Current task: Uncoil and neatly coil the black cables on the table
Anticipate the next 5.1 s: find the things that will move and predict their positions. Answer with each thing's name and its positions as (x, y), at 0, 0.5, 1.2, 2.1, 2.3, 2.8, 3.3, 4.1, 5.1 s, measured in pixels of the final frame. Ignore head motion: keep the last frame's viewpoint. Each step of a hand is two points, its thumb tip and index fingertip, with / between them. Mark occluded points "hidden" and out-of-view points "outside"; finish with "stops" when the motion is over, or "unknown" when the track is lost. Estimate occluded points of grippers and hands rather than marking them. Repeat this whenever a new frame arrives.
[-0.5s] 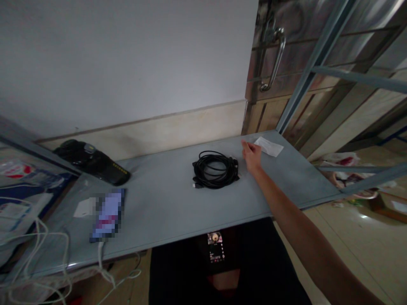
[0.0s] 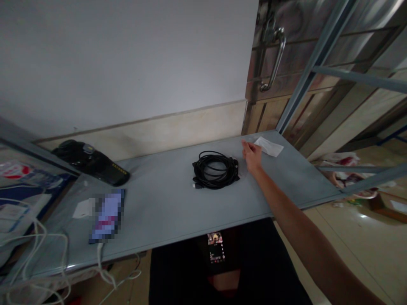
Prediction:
black cable: hidden hidden hidden hidden (241, 156) (278, 91) (208, 153) (208, 201) (209, 197)
coiled black cable: (216, 170) (216, 170) (214, 171) (243, 161) stops

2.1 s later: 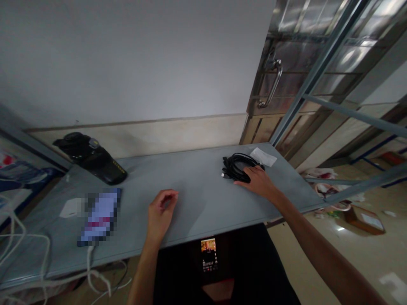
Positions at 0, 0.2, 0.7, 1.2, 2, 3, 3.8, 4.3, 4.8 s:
black cable: hidden (241, 163) (283, 111) (231, 154) (209, 204) (209, 201) (205, 201) (221, 221) (228, 215)
left hand: (177, 196)/(177, 195) (177, 196)/(178, 195) (178, 195)/(178, 195) (194, 208)/(192, 200) (192, 207)/(190, 210) (191, 206)/(189, 208) (187, 200)/(197, 209) (46, 226)/(58, 235) (135, 202)/(141, 207)
right hand: (234, 183)/(242, 176) (235, 177)/(245, 172) (343, 87)/(321, 121) (264, 112)/(259, 144) (199, 226)/(205, 220) (201, 221)/(205, 217) (211, 213)/(216, 208) unknown

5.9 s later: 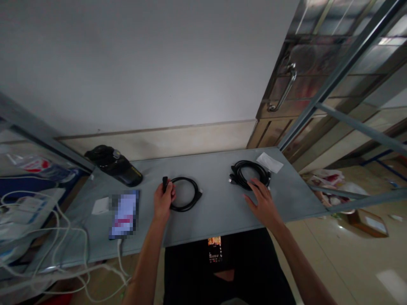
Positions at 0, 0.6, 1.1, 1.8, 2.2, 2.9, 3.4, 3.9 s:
black cable: hidden hidden hidden (252, 174) (256, 174) (310, 164) (297, 191) (245, 213)
left hand: (174, 181)/(172, 182) (174, 208)/(171, 203) (176, 212)/(176, 209) (176, 214)/(176, 211) (175, 214)/(175, 211) (173, 214)/(174, 210) (185, 217)/(181, 211) (217, 243)/(215, 235)
right hand: (245, 196)/(246, 183) (253, 192)/(249, 184) (253, 192)/(249, 186) (255, 192)/(252, 189) (259, 191)/(256, 187) (355, 170)/(332, 184) (386, 211)/(355, 233) (278, 212)/(267, 228)

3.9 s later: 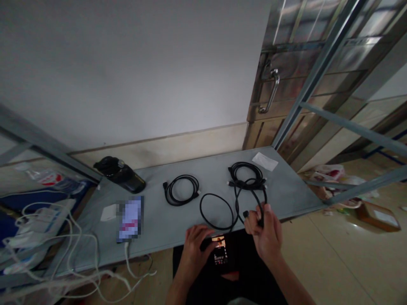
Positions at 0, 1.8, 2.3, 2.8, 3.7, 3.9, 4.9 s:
black cable: (237, 208) (259, 211) (256, 217) (273, 221) (217, 222) (210, 234) (197, 267)
left hand: (217, 241)/(215, 233) (181, 248)/(182, 249) (242, 297)/(240, 277) (245, 283)/(243, 280) (193, 241)/(193, 236) (188, 247)/(190, 241) (182, 260)/(188, 247)
right hand: (265, 204)/(258, 220) (298, 196)/(292, 210) (296, 196)/(291, 210) (330, 204)/(321, 218) (213, 249)/(206, 241) (205, 270)/(202, 266) unknown

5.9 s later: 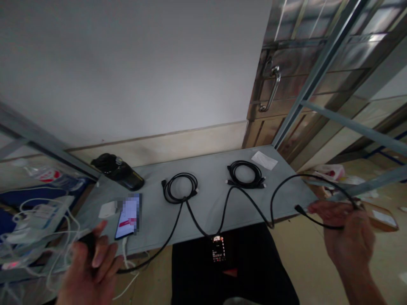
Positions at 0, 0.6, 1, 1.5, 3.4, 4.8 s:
black cable: (224, 212) (187, 234) (191, 234) (187, 199) (179, 185) (179, 185)
left hand: (92, 236)/(110, 227) (164, 220)/(173, 215) (187, 229)/(185, 225) (178, 188)/(177, 191) (178, 214)/(174, 205) (186, 198)/(182, 194)
right hand: (352, 210)/(333, 217) (203, 261)/(188, 254) (199, 272)/(190, 266) (218, 216)/(212, 203) (231, 273)/(220, 268) (245, 202)/(242, 196)

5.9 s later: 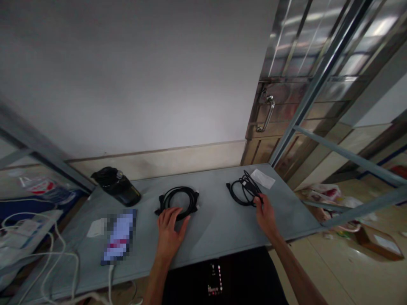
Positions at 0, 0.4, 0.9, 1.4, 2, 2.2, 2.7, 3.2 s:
black cable: (251, 187) (264, 188) (256, 184) (274, 197) (239, 225) (229, 229) (218, 236) (240, 240)
left hand: (187, 217)/(183, 209) (188, 217)/(184, 210) (187, 217)/(183, 211) (194, 224)/(193, 211) (211, 269)/(232, 256) (214, 273)/(225, 269) unknown
right hand: (258, 198)/(257, 197) (282, 188)/(273, 190) (265, 181)/(262, 184) (294, 204)/(290, 205) (264, 224)/(255, 222) (249, 229)/(238, 228) (304, 222)/(294, 222) (338, 227)/(324, 227)

